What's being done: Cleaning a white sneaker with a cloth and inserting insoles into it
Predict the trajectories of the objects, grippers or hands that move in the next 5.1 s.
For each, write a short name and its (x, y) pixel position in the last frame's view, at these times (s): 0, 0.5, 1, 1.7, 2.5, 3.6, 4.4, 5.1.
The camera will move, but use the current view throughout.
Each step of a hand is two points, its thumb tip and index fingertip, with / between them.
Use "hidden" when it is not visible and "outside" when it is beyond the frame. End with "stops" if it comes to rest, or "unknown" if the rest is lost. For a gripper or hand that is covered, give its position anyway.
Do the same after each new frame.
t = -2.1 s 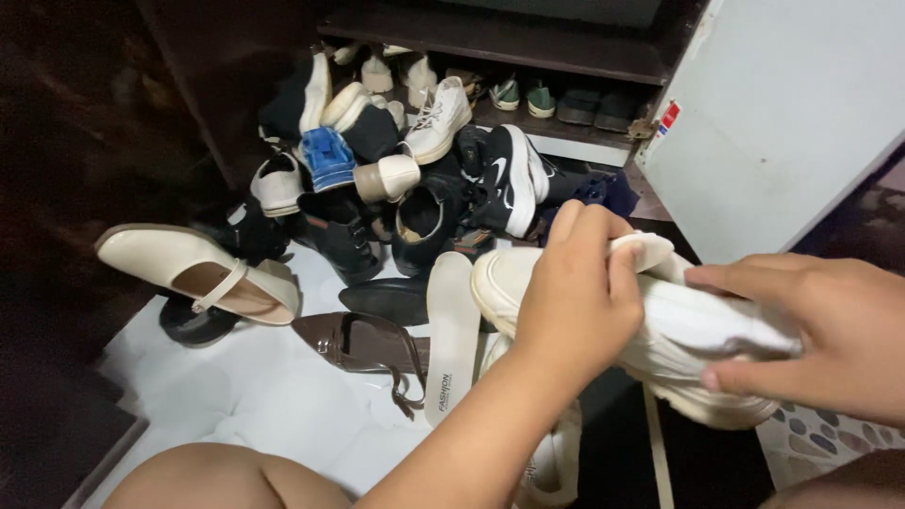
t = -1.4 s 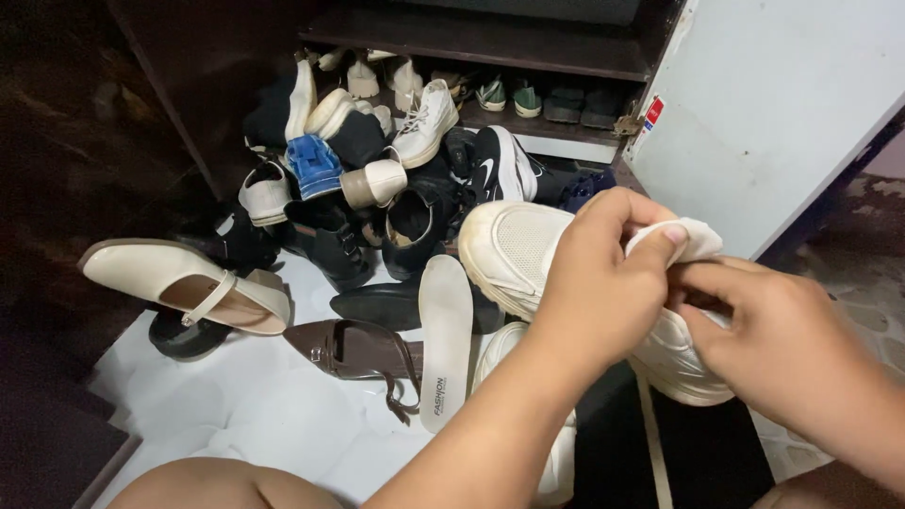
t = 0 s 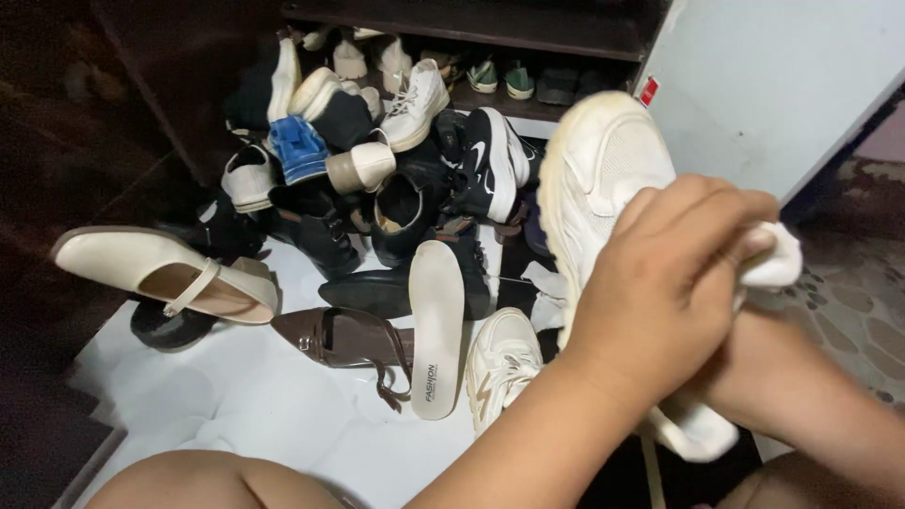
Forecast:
white chunky sneaker: (643, 262) (642, 240) (619, 226) (639, 217) (585, 273) (404, 325) (431, 392) (350, 362)
white insole with yellow underside: (436, 329) (436, 329) (436, 329) (436, 329) (436, 329) (436, 329) (436, 329) (453, 290)
left hand: (745, 249)/(759, 226) (667, 309)/(567, 239) (585, 323)/(571, 296) (606, 320)/(567, 308) (562, 373)/(530, 361) (417, 388)/(422, 411) (397, 342)/(380, 349) (276, 310)/(279, 314)
right hand: (651, 372)/(661, 337) (678, 322)/(700, 302) (651, 315)/(665, 293) (623, 326)/(657, 278) (583, 362)/(612, 316) (421, 283)/(417, 251) (415, 318)/(413, 292) (430, 335)/(463, 284)

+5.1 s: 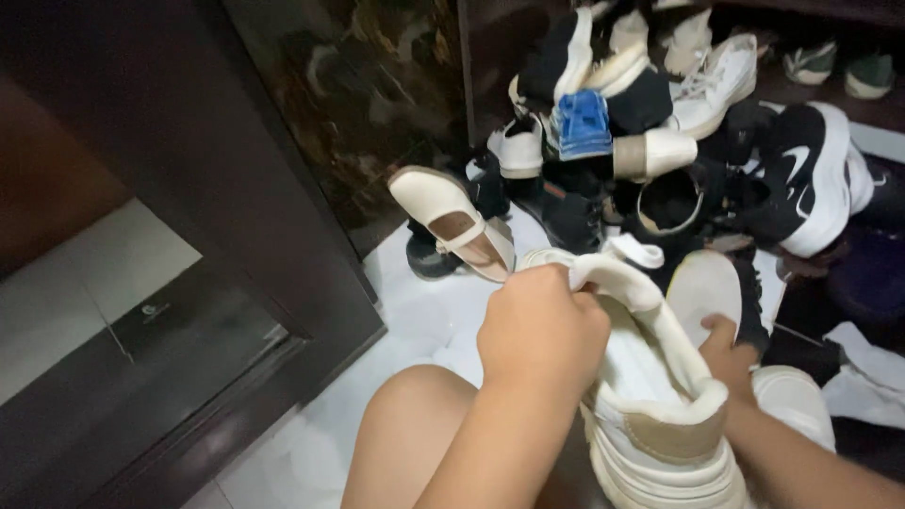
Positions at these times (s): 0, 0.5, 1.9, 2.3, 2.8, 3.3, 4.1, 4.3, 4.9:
white chunky sneaker: (636, 375) (629, 328) (782, 401) (806, 407) (778, 393) (783, 398) (794, 385) (812, 381) (843, 449)
white insole with yellow underside: (703, 322) (893, 347) outside outside (885, 386) (891, 389) hidden hidden outside
left hand: (576, 294)/(569, 296) (602, 258)/(588, 259) (777, 338)/(746, 345) (813, 334)/(771, 341) (774, 325)/(741, 333) (790, 342)/(754, 348) (869, 371)/(830, 373) (884, 373)/(846, 374) (858, 379)/(815, 378)
right hand: (656, 360)/(715, 319) (887, 361)/(887, 309) (891, 452)/(881, 420) (880, 418)/(879, 369) (876, 439)/outside (888, 436)/outside (897, 422)/outside outside outside

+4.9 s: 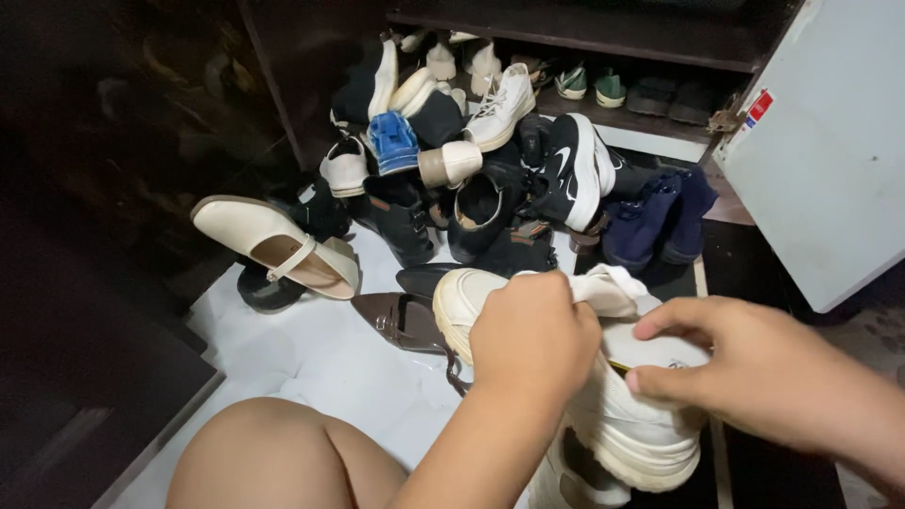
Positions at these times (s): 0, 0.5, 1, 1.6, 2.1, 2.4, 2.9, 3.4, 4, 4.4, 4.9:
white chunky sneaker: (580, 361) (558, 330) (576, 315) (594, 326) (586, 318) (572, 300) (577, 283) (584, 311) (576, 277) (590, 280) (602, 293)
white insole with yellow underside: (639, 346) hidden hidden (653, 312) (641, 307) (637, 304) (630, 299) (622, 294) (621, 273) (630, 301) (661, 392)
left hand: (577, 306)/(560, 313) (593, 295)/(574, 302) (627, 308)/(606, 312) (599, 266)/(578, 274) (605, 269)/(587, 281) (612, 267)/(594, 274) (625, 260)/(606, 262) (564, 252)/(553, 263) (557, 200)/(536, 210) (591, 216)/(573, 218) (644, 271)/(637, 257)
right hand: (633, 374)/(647, 340) (628, 358)/(640, 344) (654, 317)/(665, 300) (658, 354)/(689, 283) (664, 336)/(672, 324) (660, 319)/(668, 308) (664, 303)/(664, 295) (677, 335)/(655, 307) (698, 228)/(696, 220) (639, 297)/(644, 279) (636, 340)/(630, 320)

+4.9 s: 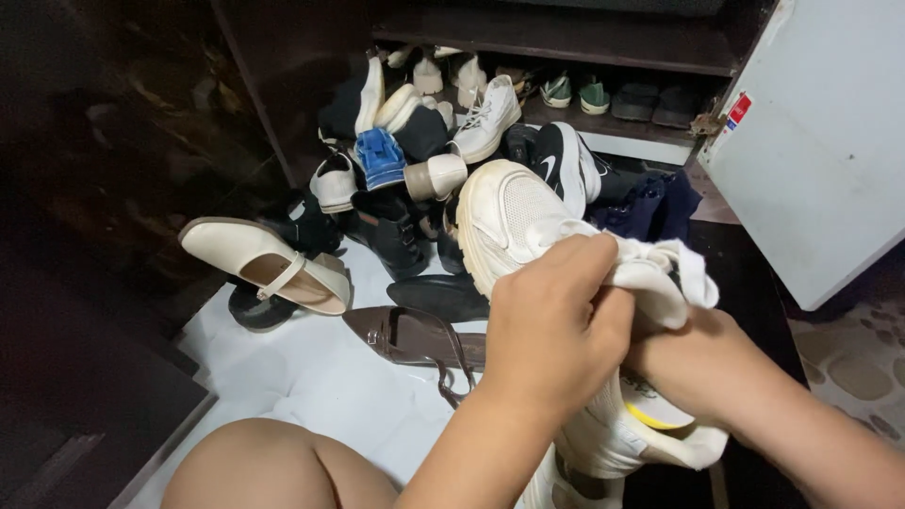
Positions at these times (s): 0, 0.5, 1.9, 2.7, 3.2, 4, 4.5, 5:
white chunky sneaker: (587, 304) (592, 299) (604, 324) (613, 351) (603, 350) (598, 309) (595, 296) (602, 244)
white insole with yellow underside: (648, 400) (654, 419) hidden hidden hidden hidden hidden hidden
left hand: (620, 283)/(613, 269) (617, 273)/(608, 268) (650, 323)/(639, 317) (387, 250)/(397, 236) (67, 250)/(113, 264) (644, 401)/(527, 339) (584, 396)/(518, 336) (576, 303)/(529, 270)
right hand: (624, 348)/(619, 328) (617, 381)/(613, 338) (641, 358)/(644, 341) (647, 362)/(645, 335) (651, 367)/(654, 340) (621, 377)/(614, 329) (627, 371)/(621, 342) (630, 316)/(644, 281)

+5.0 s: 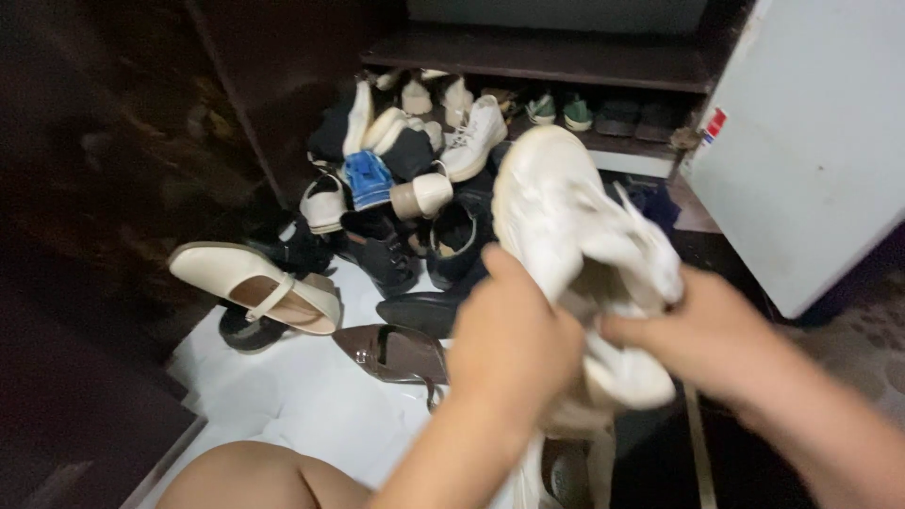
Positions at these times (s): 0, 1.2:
white chunky sneaker: (580, 254) (561, 120)
left hand: (554, 313)/(510, 281) (512, 163)/(466, 129)
right hand: (610, 324)/(623, 290) (690, 315)/(604, 284)

